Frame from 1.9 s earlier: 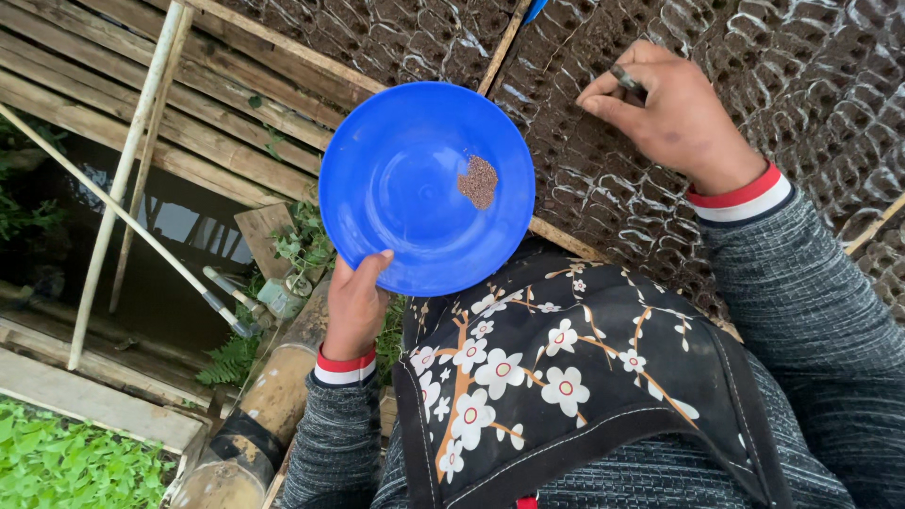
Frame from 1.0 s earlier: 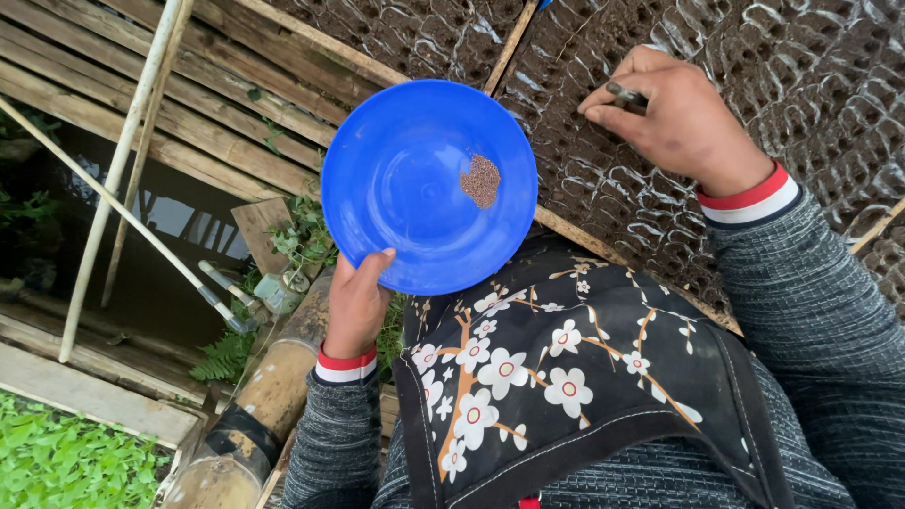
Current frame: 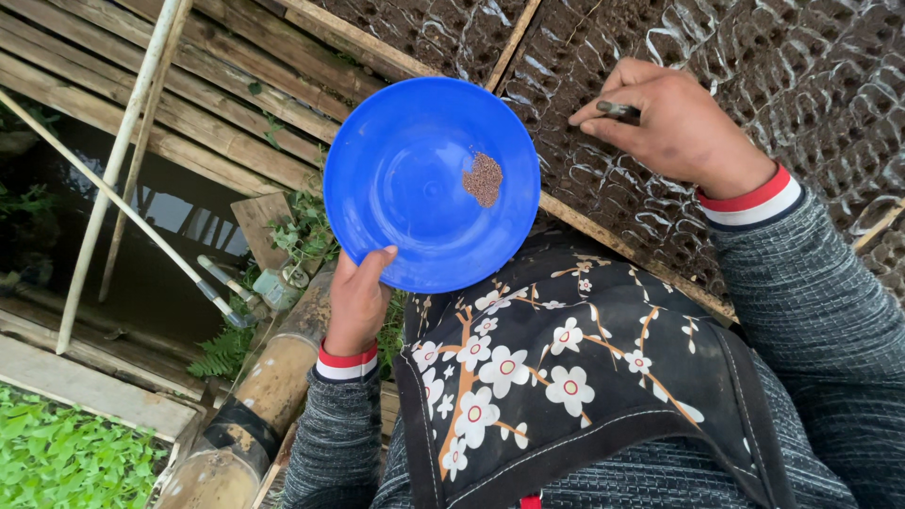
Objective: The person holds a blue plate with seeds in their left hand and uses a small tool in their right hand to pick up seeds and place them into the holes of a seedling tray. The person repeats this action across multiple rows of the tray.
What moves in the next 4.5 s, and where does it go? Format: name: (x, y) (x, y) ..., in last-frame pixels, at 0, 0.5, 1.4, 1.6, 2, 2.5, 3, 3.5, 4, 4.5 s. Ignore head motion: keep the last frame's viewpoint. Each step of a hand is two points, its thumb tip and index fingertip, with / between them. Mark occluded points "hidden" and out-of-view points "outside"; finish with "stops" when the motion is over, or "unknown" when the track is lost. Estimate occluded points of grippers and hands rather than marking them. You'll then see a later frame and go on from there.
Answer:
blue plastic plate with seeds: (431, 185) (437, 190) (429, 207) (414, 202) stops
thin dark stick tool: (619, 110) (551, 191) (484, 248) (607, 146) (606, 131) (600, 126) (597, 137) (587, 155) (719, 88) (632, 103)
left hand: (393, 259)/(393, 252) (390, 265)/(396, 262) (383, 266)/(376, 251) (368, 279)/(375, 270) (371, 275)/(375, 269) (361, 284)/(372, 272) (370, 279)/(376, 274) (369, 282)/(376, 274) (375, 278)/(377, 270) (373, 269)/(375, 251)
right hand: (586, 126)/(571, 119) (533, 182)/(508, 160) (485, 210)/(491, 213) (559, 144)/(569, 134) (579, 146)/(577, 141) (577, 144)/(589, 131) (564, 156)/(563, 150) (558, 171)/(553, 162) (709, 61)/(648, 78) (601, 85)/(585, 111)

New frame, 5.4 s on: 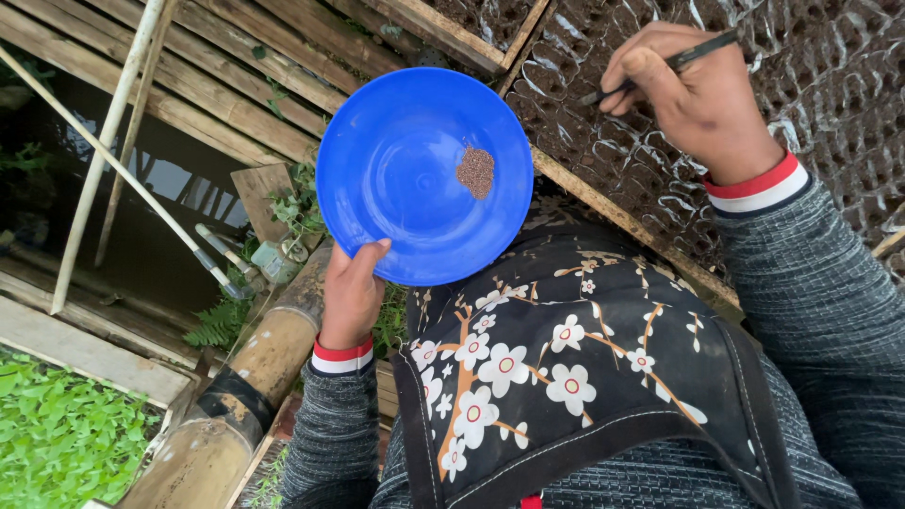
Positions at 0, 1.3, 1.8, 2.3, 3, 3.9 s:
thin dark stick tool: (662, 68) (687, 62) (675, 86) (699, 82) (642, 118) (649, 75)
left hand: (376, 255)/(385, 252) (379, 252)/(386, 251) (390, 249)/(389, 237) (386, 253)/(390, 250) (383, 250)/(389, 249) (387, 248)/(387, 230)
right hand: (625, 49)/(606, 84) (653, 37)/(634, 82) (617, 83)/(619, 113) (629, 95)/(646, 106) (610, 134)/(614, 111) (616, 100)/(628, 86)

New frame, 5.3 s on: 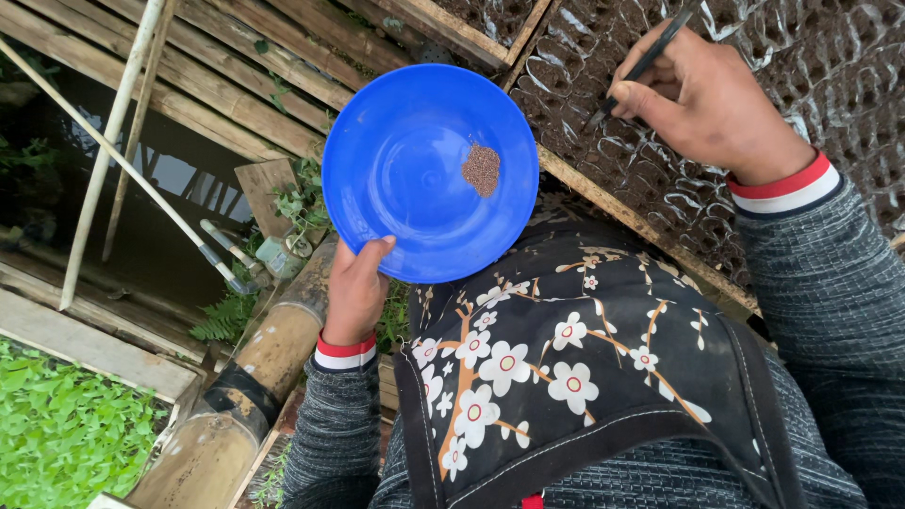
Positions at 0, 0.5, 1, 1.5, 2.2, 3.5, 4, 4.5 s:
blue plastic plate with seeds: (430, 173) (430, 172) (431, 174) (431, 173) (428, 172) (396, 164) (433, 172) (437, 179)
thin dark stick tool: (642, 65) (641, 64) (644, 64) (638, 96) (616, 150) (618, 161) (515, 186) (477, 212)
left hand: (385, 249)/(389, 247) (380, 254)/(391, 248) (391, 244)/(391, 221) (386, 252)/(392, 249) (387, 247)/(393, 244) (368, 243)/(367, 228) (390, 251)/(394, 244) (391, 244)/(383, 220)
right hand: (616, 89)/(626, 76) (615, 88)/(626, 74) (621, 85)/(632, 71) (610, 126)/(619, 109) (582, 162)/(603, 141) (593, 182)/(583, 168) (533, 164)/(505, 152) (493, 182)/(494, 184)

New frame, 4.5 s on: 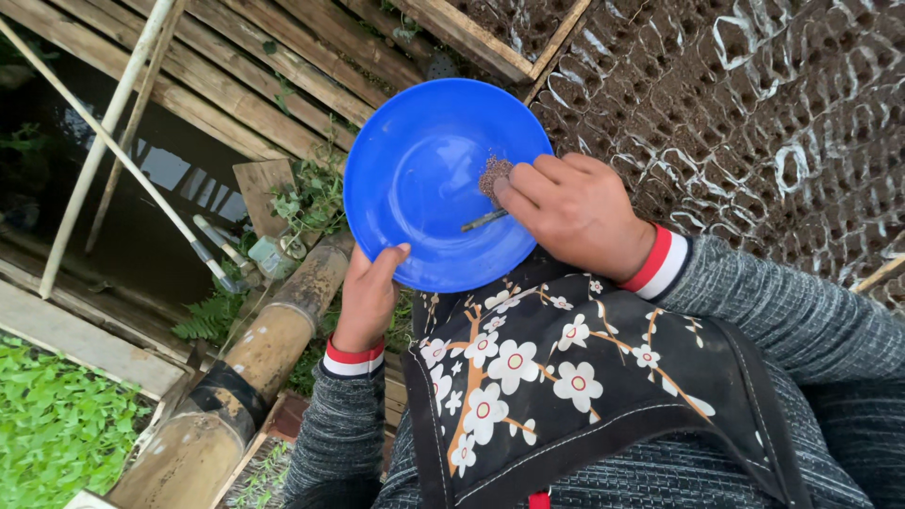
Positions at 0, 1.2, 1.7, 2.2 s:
thin dark stick tool: (491, 218) (490, 206) (473, 228) (593, 115)
right hand: (509, 189)/(508, 192) (507, 195)/(500, 176) (491, 196)/(488, 198) (570, 124)/(563, 108)

